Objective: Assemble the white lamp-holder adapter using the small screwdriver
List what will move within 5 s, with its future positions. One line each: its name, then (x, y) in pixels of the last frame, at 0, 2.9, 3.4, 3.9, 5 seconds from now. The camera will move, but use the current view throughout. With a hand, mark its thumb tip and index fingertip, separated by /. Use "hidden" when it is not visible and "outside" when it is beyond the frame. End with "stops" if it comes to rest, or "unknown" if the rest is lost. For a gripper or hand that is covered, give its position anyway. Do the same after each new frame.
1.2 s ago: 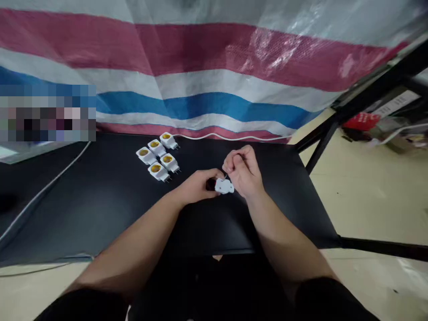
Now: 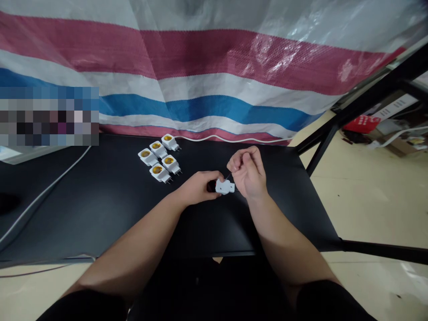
small dark-handled screwdriver: (233, 171) (239, 168) (239, 168) (240, 167) (227, 178)
right hand: (244, 154)/(243, 157) (256, 146)/(252, 154) (256, 146)/(251, 154) (257, 147)/(252, 153) (233, 160)/(229, 169)

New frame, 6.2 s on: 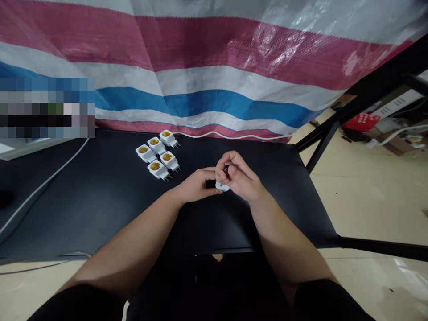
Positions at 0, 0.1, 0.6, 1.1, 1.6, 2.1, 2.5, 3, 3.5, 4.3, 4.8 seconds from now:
small dark-handled screwdriver: (225, 173) (226, 173) (227, 173) (227, 175) (230, 174) (236, 168) (238, 162) (232, 165) stops
white lamp-holder adapter body: (222, 186) (222, 187) (222, 186) (223, 187) (222, 185) (222, 183) (218, 178) stops
white adapter back cover: (222, 185) (222, 186) (222, 185) (223, 187) (222, 185) (222, 183) (218, 177) stops
left hand: (225, 193)/(226, 188) (224, 193)/(227, 187) (224, 194)/(226, 186) (223, 192)/(222, 187) (224, 192)/(224, 188) (222, 191)/(226, 182) (216, 186)/(224, 174) (217, 188)/(222, 173) (218, 188)/(222, 175) stops
right hand: (228, 169)/(222, 169) (225, 170)/(226, 169) (230, 165)/(220, 167) (229, 164)/(217, 170) (234, 158)/(223, 167) (252, 150)/(232, 159) (253, 144)/(244, 153) (233, 156)/(238, 158) (238, 158)/(230, 159) (242, 153)/(234, 155) (235, 161)/(232, 161)

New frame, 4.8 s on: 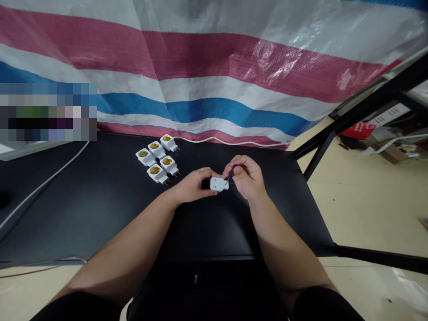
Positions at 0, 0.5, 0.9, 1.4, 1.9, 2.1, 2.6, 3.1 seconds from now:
right hand: (234, 168)/(232, 167) (237, 166)/(237, 166) (242, 160)/(233, 162) (241, 163)/(231, 165) (239, 165)/(234, 165) (241, 160)/(230, 168) (251, 155)/(239, 168) (259, 149)/(254, 158)

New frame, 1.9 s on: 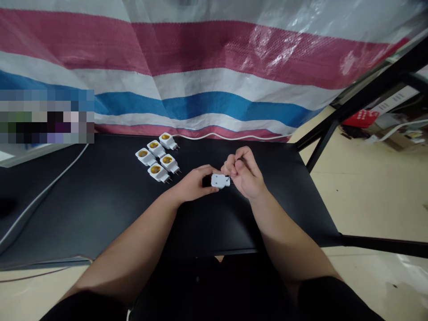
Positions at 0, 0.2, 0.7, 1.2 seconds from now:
right hand: (239, 159)/(234, 160) (241, 155)/(230, 164) (251, 149)/(240, 163) (259, 142)/(254, 152)

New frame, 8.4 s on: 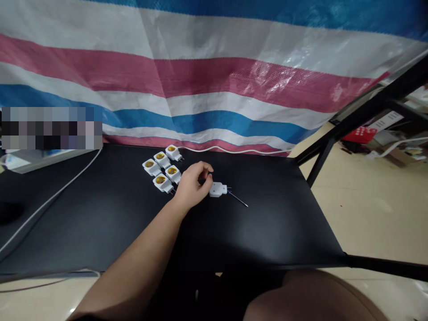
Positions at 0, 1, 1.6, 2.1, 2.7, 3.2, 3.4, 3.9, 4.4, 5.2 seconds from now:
left hand: (207, 178)/(210, 174) (216, 199)/(219, 183) (216, 199)/(215, 187) (215, 198)/(215, 186) (215, 195)/(215, 182) (216, 195)/(216, 180) (217, 194)/(217, 178) (217, 192)/(215, 179) (217, 193)/(215, 177) (217, 189)/(215, 179)

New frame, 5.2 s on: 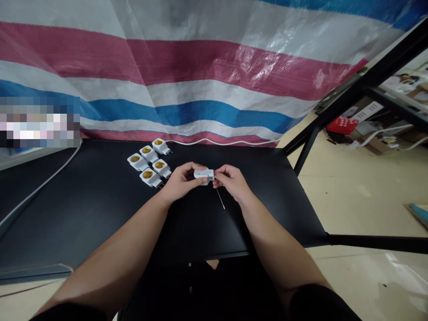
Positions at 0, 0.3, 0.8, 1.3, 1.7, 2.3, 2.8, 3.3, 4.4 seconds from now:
white lamp-holder adapter body: (204, 178) (203, 180) (203, 177) (203, 176) (204, 176) (204, 177) (204, 177) (199, 169) (196, 170)
white adapter back cover: (204, 173) (203, 173) (205, 173) (206, 170) (206, 169) (206, 171) (206, 171) (218, 162) (203, 182)
left hand: (207, 181)/(205, 172) (206, 178)/(201, 173) (206, 187)/(199, 170) (207, 184)/(199, 165) (207, 183)/(198, 167) (206, 183)/(198, 169) (206, 184)/(197, 171) (201, 174)/(189, 164) (197, 169)/(196, 160)
right hand: (209, 173)/(215, 175) (210, 174)/(215, 176) (209, 180)/(208, 173) (212, 176)/(208, 171) (213, 173)/(209, 169) (213, 174)/(209, 170) (212, 175)/(210, 172) (221, 168)/(224, 167) (209, 181)/(206, 175)

